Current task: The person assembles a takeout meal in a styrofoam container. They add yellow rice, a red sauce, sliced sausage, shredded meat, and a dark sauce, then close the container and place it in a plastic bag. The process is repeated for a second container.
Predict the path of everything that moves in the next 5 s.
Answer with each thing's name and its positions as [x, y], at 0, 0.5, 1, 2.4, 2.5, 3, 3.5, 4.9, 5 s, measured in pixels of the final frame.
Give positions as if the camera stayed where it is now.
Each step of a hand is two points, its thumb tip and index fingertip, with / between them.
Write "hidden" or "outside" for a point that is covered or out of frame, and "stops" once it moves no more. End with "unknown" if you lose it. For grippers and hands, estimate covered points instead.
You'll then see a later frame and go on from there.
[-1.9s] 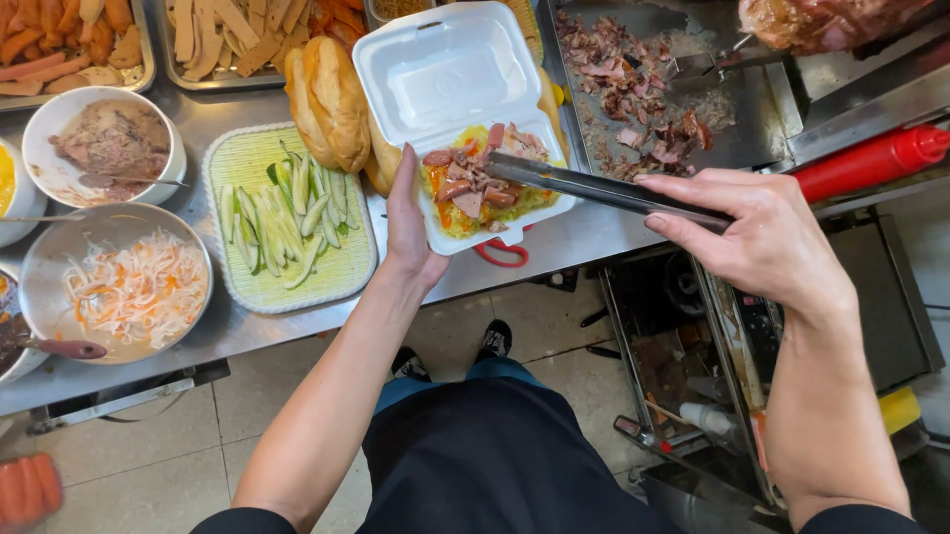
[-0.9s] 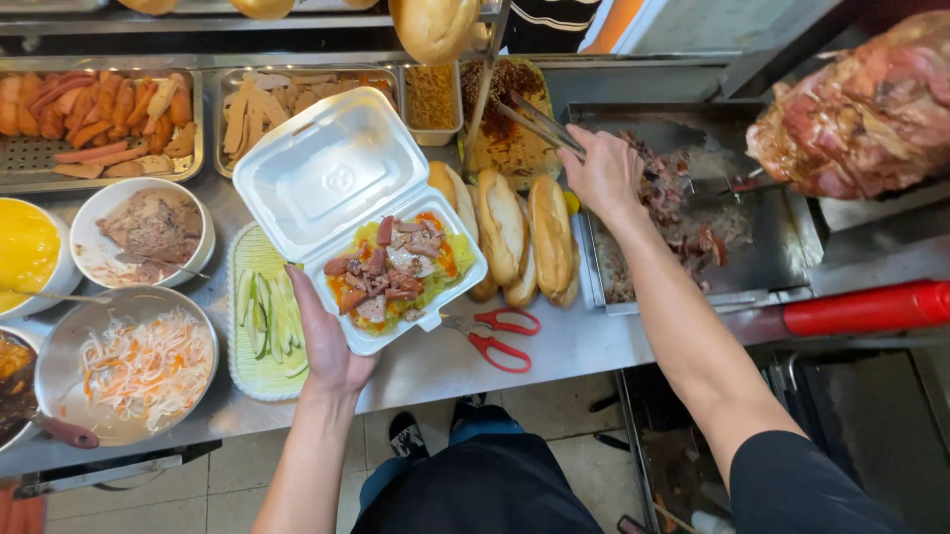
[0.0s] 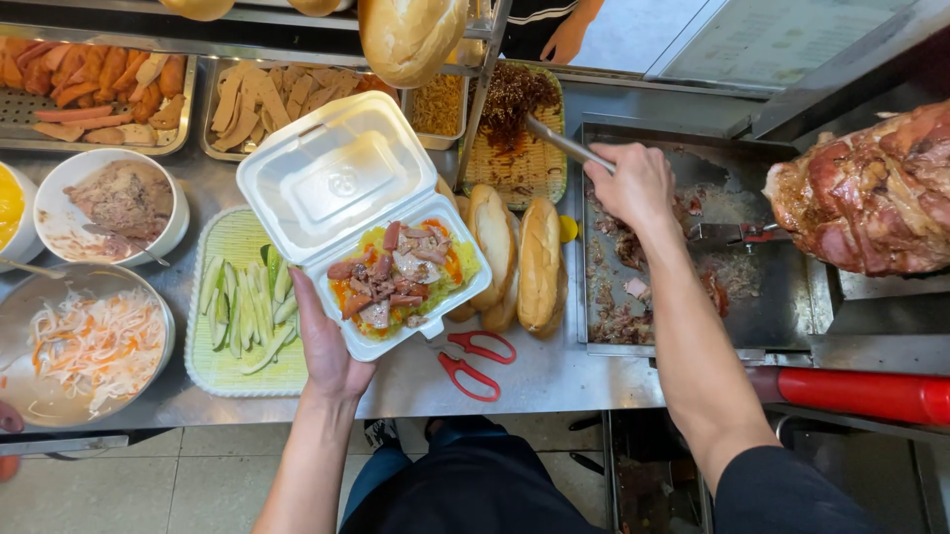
white styrofoam takeout container with rice and meat: [365, 225] [363, 234] [368, 232] [384, 219] [386, 219] [305, 256] [265, 273] [349, 222] [349, 222]
metal tongs: [579, 151] [547, 153] [573, 191] [612, 190] [586, 225] [440, 328] [463, 345] [547, 168] [558, 168]
left hand: [290, 270]/[345, 225] [290, 278]/[345, 234] [297, 271]/[350, 230] [317, 253]/[371, 214] [318, 251]/[374, 214] [223, 288]/[305, 247] [168, 306]/[269, 261] [273, 266]/[336, 221] [274, 264]/[336, 220]
right hand: [593, 170]/[595, 155] [559, 177]/[571, 148] [581, 208]/[583, 185] [646, 229]/[650, 189] [632, 262]/[628, 217] [483, 378]/[478, 309] [496, 399]/[498, 331] [549, 186]/[557, 165] [568, 189]/[574, 169]

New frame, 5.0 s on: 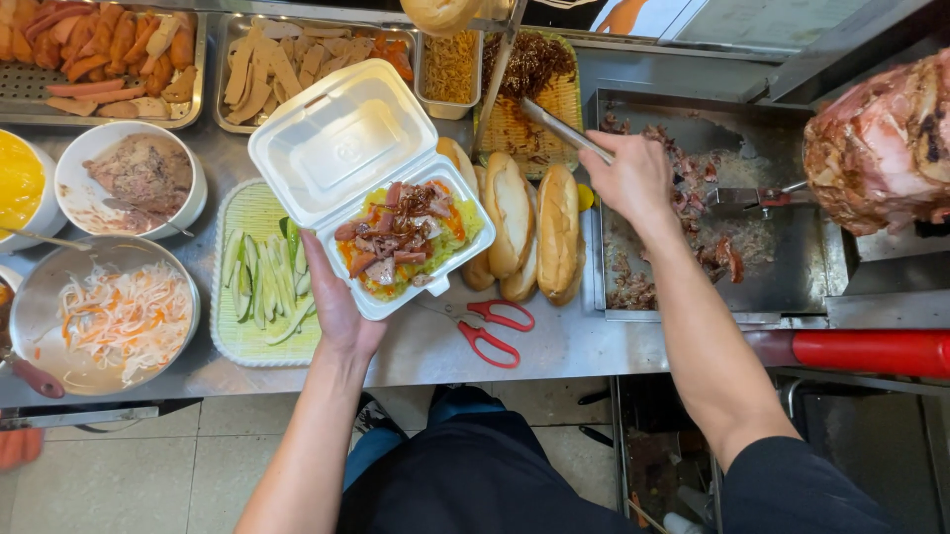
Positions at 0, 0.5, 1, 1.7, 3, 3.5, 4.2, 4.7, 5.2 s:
white styrofoam takeout container with rice and meat: [371, 188] [362, 185] [65, 233] outside outside outside outside [4, 210] outside
metal tongs: [573, 135] [529, 216] [265, 247] outside outside [69, 195] [166, 199] [139, 319] [224, 267]
clump of pale shredded meat floss: hidden hidden hidden hidden hidden outside [10, 229] [79, 238] [60, 245]
left hand: [300, 230]/[357, 187] [286, 227]/[351, 182] outside/[58, 224] outside outside outside/[0, 164] outside outside/[34, 211] outside/[1, 220]
right hand: [584, 156]/[589, 136] [580, 247]/[569, 197] [335, 295]/[304, 215] outside outside [107, 211]/[101, 138] [202, 242]/[206, 169] [194, 366]/[172, 301] [273, 327]/[268, 255]

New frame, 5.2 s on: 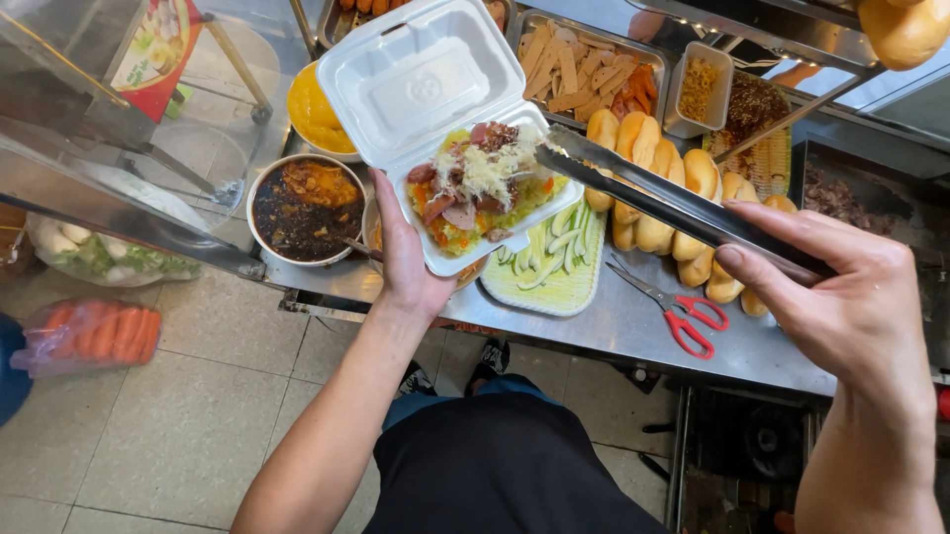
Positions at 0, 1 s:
white styrofoam takeout container with rice and meat: [450, 133] [468, 90]
metal tongs: [680, 205] outside
clump of pale shredded meat floss: [491, 165] [510, 123]
left hand: [373, 172]/[439, 136] [381, 120]/[443, 82]
right hand: [729, 255]/[743, 201] outside

